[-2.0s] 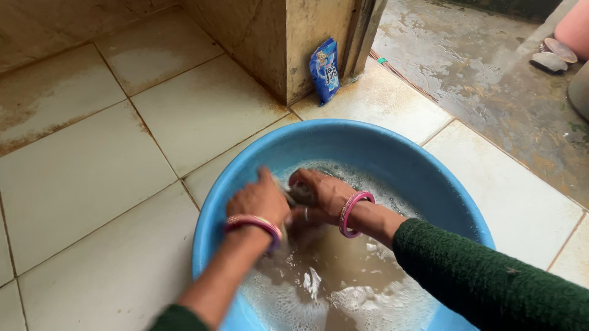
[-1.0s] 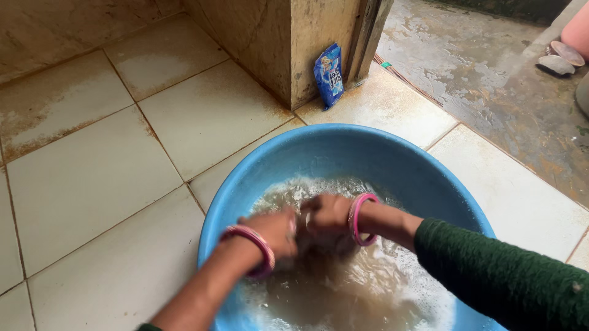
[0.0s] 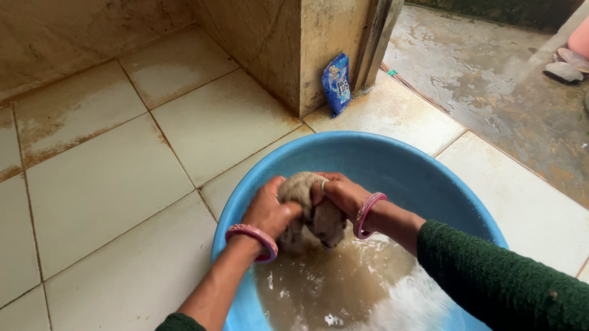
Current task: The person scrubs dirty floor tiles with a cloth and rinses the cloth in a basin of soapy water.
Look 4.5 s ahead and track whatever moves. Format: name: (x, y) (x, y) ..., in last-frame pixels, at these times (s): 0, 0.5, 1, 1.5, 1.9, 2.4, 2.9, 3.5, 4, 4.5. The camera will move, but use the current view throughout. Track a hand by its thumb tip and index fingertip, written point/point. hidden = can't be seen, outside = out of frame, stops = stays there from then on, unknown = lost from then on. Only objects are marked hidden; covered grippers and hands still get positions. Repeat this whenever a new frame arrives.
beige knitted cloth: (311, 207) (306, 202) (307, 210) (311, 217) (306, 217) (304, 226) (294, 231) (293, 189) (321, 180) (301, 184)
left hand: (299, 207)/(293, 182) (299, 164)/(302, 159) (278, 153)/(275, 160) (282, 155)/(315, 154) (316, 188)/(315, 189) (311, 157)/(289, 159) (306, 185)/(311, 172) (312, 162)/(294, 157) (269, 185)/(283, 171) (266, 172)/(286, 175)
right hand: (318, 198)/(301, 189) (299, 187)/(286, 196) (302, 196)/(283, 203) (301, 195)/(278, 216) (286, 232)/(294, 231) (281, 229)/(289, 237) (266, 232)/(265, 239) (276, 216)/(299, 216) (329, 141)/(296, 172) (266, 189)/(272, 189)

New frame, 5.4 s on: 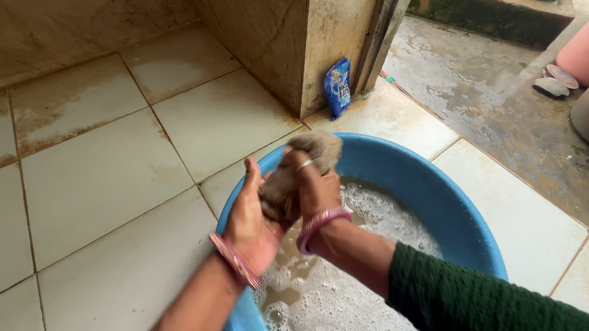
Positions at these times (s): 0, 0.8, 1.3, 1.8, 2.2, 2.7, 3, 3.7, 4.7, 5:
beige knitted cloth: (296, 175) (264, 234) (271, 263) (236, 233) (262, 200) (306, 176) (307, 194) (319, 193) (353, 167) (249, 164)
blue plastic basin: (362, 263) (362, 263) (362, 263) (347, 255) (351, 245) (376, 252) (385, 250) (414, 241) (443, 231) (443, 231)
left hand: (249, 163)/(285, 175) (273, 190)/(291, 192) (272, 188)/(286, 202) (215, 214)/(224, 199) (241, 196)/(243, 191) (292, 174)/(290, 148) (281, 208)/(264, 168) (294, 217)/(271, 176) (333, 155)/(312, 122) (237, 173)/(228, 132)
right hand: (294, 147)/(290, 151) (256, 254)/(253, 220) (282, 283)/(250, 242) (262, 238)/(206, 208) (278, 205)/(243, 183) (312, 170)/(301, 150) (295, 190)/(278, 159) (309, 177)/(281, 166) (341, 142)/(328, 135) (209, 136)/(222, 120)

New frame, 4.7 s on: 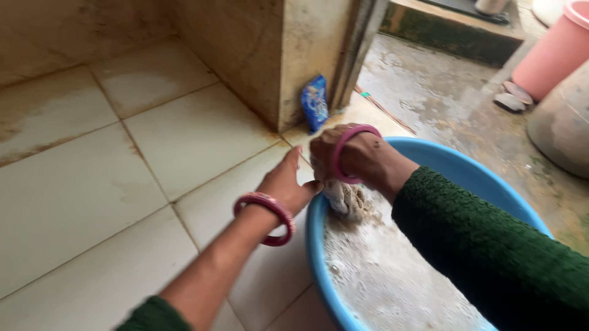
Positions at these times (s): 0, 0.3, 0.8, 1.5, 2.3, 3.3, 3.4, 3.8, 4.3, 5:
beige knitted cloth: (341, 195) (237, 201) (176, 184) (357, 190) (347, 217) (357, 200) (357, 208) (338, 212) (344, 212) (66, 177)
left hand: (320, 184)/(299, 150) (225, 209)/(214, 165) (171, 171)/(161, 133) (367, 176)/(346, 151) (328, 235)/(326, 215) (318, 202)/(383, 192) (326, 195)/(371, 182) (317, 235)/(311, 220) (365, 236)/(327, 217) outside/(12, 147)
right hand: (328, 171)/(314, 163) (196, 175)/(209, 157) (172, 183)/(173, 158) (364, 169)/(337, 174) (341, 245)/(341, 200) (357, 219)/(355, 216) (350, 234)/(349, 224) (346, 221)/(344, 189) (348, 200)/(351, 178) (90, 132)/(118, 140)

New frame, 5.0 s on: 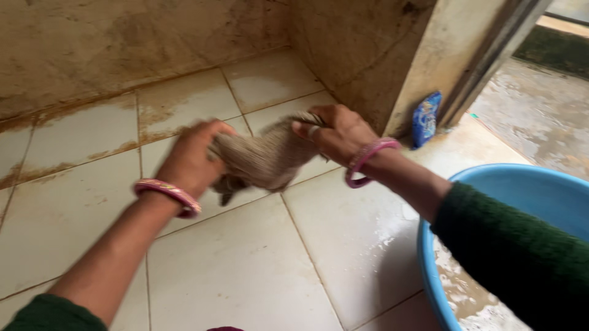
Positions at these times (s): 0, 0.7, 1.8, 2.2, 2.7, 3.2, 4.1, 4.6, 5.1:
beige knitted cloth: (262, 158) (222, 213) (311, 219) (358, 220) (288, 207) (299, 225) (189, 246) (196, 243) (181, 267)
left hand: (218, 159)/(232, 132) (223, 207)/(212, 192) (329, 213)/(317, 187) (376, 221)/(377, 195) (298, 200)/(285, 180) (316, 221)/(302, 198) (203, 232)/(169, 225) (210, 226)/(183, 212) (190, 249)/(148, 256)
right hand: (293, 126)/(299, 134) (224, 261)/(222, 229) (311, 277)/(328, 245) (364, 286)/(369, 262) (294, 251)/(302, 220) (308, 278)/(313, 236) (222, 272)/(208, 247) (222, 276)/(212, 247) (206, 300)/(204, 260)

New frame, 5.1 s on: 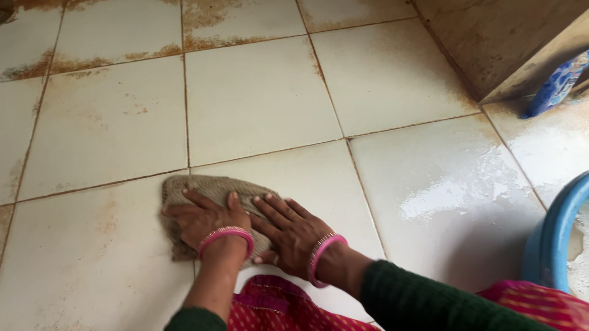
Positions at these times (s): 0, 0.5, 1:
beige knitted cloth: (221, 213) (252, 170) (283, 168)
left hand: (230, 193)/(180, 191) (265, 156)/(242, 129) (290, 157)/(288, 130)
right hand: (253, 261)/(251, 212) (275, 215)/(273, 175) (290, 216)/(294, 178)

